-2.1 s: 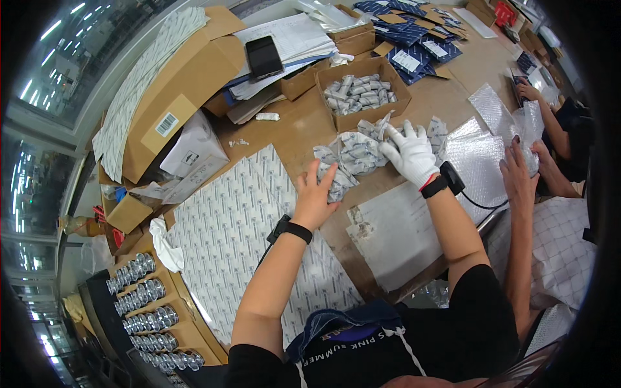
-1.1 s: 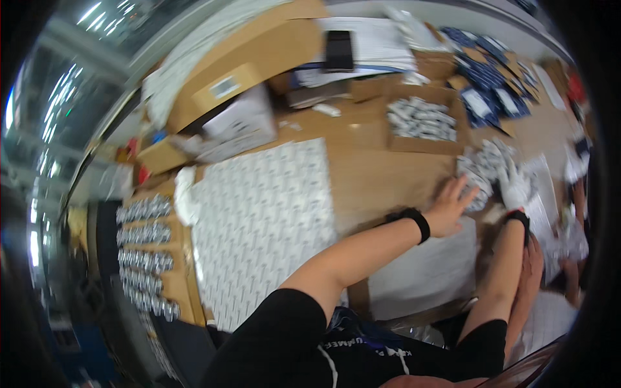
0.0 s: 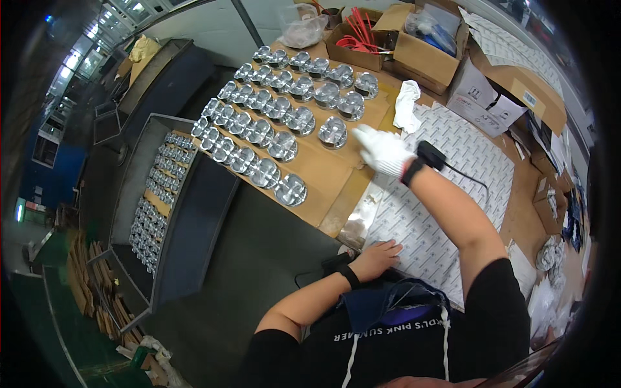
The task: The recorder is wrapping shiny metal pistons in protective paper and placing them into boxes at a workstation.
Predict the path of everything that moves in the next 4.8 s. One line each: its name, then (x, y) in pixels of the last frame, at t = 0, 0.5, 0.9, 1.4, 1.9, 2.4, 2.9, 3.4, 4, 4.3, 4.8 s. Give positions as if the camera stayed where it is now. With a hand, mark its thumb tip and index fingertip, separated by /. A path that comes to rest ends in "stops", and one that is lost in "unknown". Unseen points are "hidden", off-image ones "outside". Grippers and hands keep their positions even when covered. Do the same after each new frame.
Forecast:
shiny metal piston: (333, 133) (366, 167) (436, 257) (426, 246) hidden hidden hidden hidden hidden hidden hidden
printed wrapping paper sheet: (446, 194) (440, 199) (441, 200) (444, 203) (435, 208) (437, 219) (435, 226) (444, 209) (488, 223) (463, 226) (451, 249)
left hand: (387, 265)/(396, 259) (384, 257)/(383, 257) (397, 266)/(399, 264) (409, 248)/(416, 235) (435, 219)/(429, 198) (420, 238)/(445, 209) (415, 240)/(436, 211) (416, 218)/(436, 179) (465, 227)/(457, 198) (457, 229)/(457, 205) (431, 239)/(437, 218)
right hand: (369, 152)/(359, 133) (374, 172)/(381, 168) (436, 261)/(434, 259) (428, 248)/(427, 245) (439, 232)/(440, 226) (432, 237)/(446, 210) (435, 237)/(447, 213) (438, 231)/(462, 204) (472, 233)/(499, 218) (468, 243)/(475, 210) (436, 255)/(455, 230)

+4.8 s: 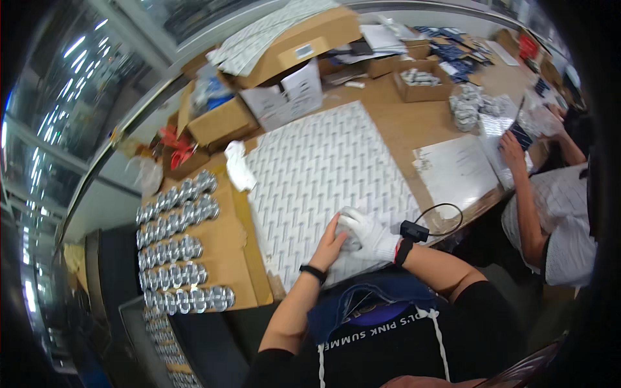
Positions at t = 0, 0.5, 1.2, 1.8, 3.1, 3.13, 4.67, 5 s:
shiny metal piston: (220, 298) (220, 298) (220, 298) (220, 298) (220, 298) (220, 298) (294, 258) (345, 256)
printed wrapping paper sheet: (351, 233) (368, 228) (422, 132) (422, 132) (410, 142) (407, 145) (426, 135) (426, 135)
printed wrapping paper sheet: (325, 189) (325, 189) (325, 189) (325, 189) (325, 189) (325, 189) (322, 203) (322, 202)
left hand: (344, 234)/(335, 213) (351, 237)/(343, 223) (352, 254)/(330, 236) (350, 258)/(328, 239) (353, 253)/(332, 233) (353, 252)/(332, 232) (328, 286)/(326, 285) (326, 280)/(326, 277)
right hand: (352, 244)/(345, 215) (362, 231)/(357, 217) (408, 109)/(412, 96) (392, 118)/(397, 117) (406, 154)/(402, 131) (406, 156)/(401, 132) (301, 256)/(302, 255) (352, 254)/(352, 257)

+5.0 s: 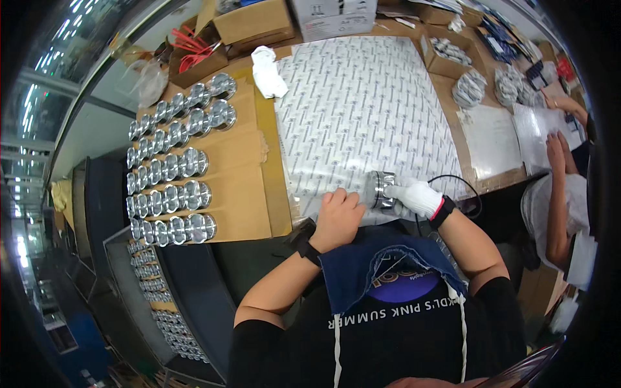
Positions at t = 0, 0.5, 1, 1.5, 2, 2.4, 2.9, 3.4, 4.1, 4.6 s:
shiny metal piston: (382, 190) (374, 161) hidden hidden hidden hidden hidden hidden hidden hidden
printed wrapping paper sheet: (361, 126) (363, 128) (366, 148) (367, 149) (364, 138) (372, 120) (399, 82) (389, 111) (372, 153) (441, 115)
left hand: (359, 215)/(360, 212) (377, 166)/(368, 147) (361, 131)/(341, 131) (370, 175)/(368, 135) (358, 157)/(355, 109) (366, 137)/(348, 116) (372, 113)/(346, 105) (380, 126)/(353, 100) (364, 166)/(363, 143) (376, 190)/(364, 158)
right hand: (387, 190)/(384, 194) (391, 185)/(384, 166) (378, 169)/(375, 138) (377, 152)/(374, 127) (386, 153)/(376, 120) (379, 134)/(382, 105) (406, 102)/(403, 69) (408, 124)/(392, 96) (380, 162)/(377, 144) (445, 120)/(444, 103)

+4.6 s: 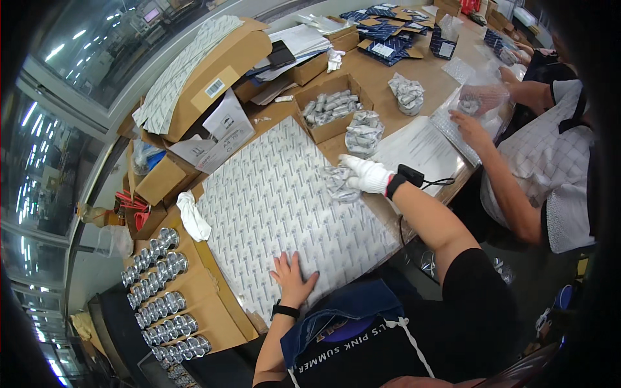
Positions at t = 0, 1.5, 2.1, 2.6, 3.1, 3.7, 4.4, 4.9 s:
shiny metal piston: (199, 346) (199, 346) (199, 346) (199, 346) (200, 345) (284, 262) (308, 274) (294, 262)
printed wrapping paper sheet: (343, 182) (376, 134) (383, 123) hidden hidden hidden hidden hidden
left hand: (316, 276)/(294, 254) (322, 280)/(300, 256) (295, 306)/(285, 298) outside outside (313, 305)/(311, 296) (309, 304)/(305, 303) (297, 265)/(282, 253)
right hand: (349, 183)/(345, 163) (368, 110)/(361, 101) (381, 126)/(373, 112) (227, 270)/(209, 259) (207, 340)/(202, 340) (297, 258)/(291, 254) (314, 273)/(316, 272) (303, 266)/(318, 259)

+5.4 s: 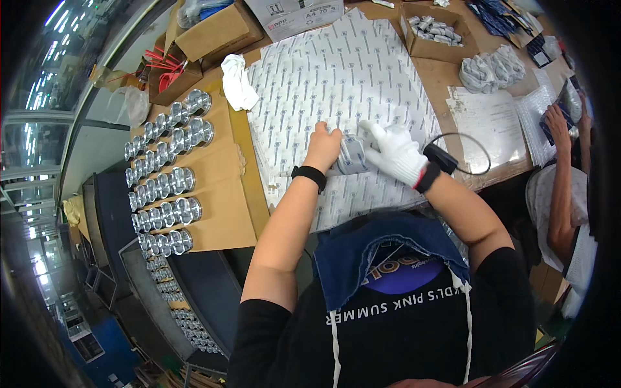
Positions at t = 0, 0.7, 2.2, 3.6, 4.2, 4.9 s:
printed wrapping paper sheet: (347, 126) (346, 134) (358, 123) (456, 132) (502, 103) (502, 103)
left hand: (338, 130)/(320, 122) (350, 166)/(335, 126) (334, 135)/(346, 113) (343, 172)/(329, 147) (354, 186)/(336, 159) (355, 186)/(336, 158)
right hand: (370, 156)/(364, 131) (352, 153)/(344, 127) (359, 146)/(370, 100) (451, 132)/(448, 123) (471, 58)/(470, 49) (466, 35)/(460, 33)

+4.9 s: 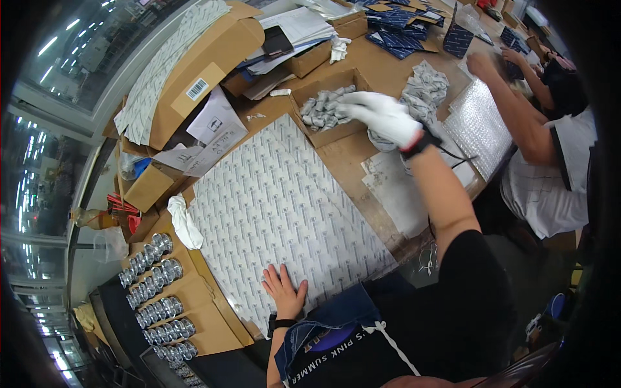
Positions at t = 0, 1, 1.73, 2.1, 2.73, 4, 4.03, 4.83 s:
shiny metal piston: (171, 270) (171, 270) (174, 265) (236, 289) (291, 280) hidden hidden hidden
printed wrapping paper sheet: (281, 213) (281, 213) (281, 213) (281, 213) (279, 231) (285, 231) (284, 231) (282, 239)
left hand: (305, 284)/(281, 267) (303, 318)/(289, 297) (311, 306)/(309, 298) (294, 310)/(293, 308) (288, 314)/(288, 312) (274, 257)/(260, 245) (270, 255)/(256, 243) (279, 278)/(257, 248)
right hand: (348, 111)/(347, 104) (369, 152)/(361, 131) (187, 272)/(184, 261) (256, 289)/(252, 277) (297, 289)/(301, 271) (293, 260)/(287, 248) (289, 265)/(283, 248) (275, 269)/(268, 251)

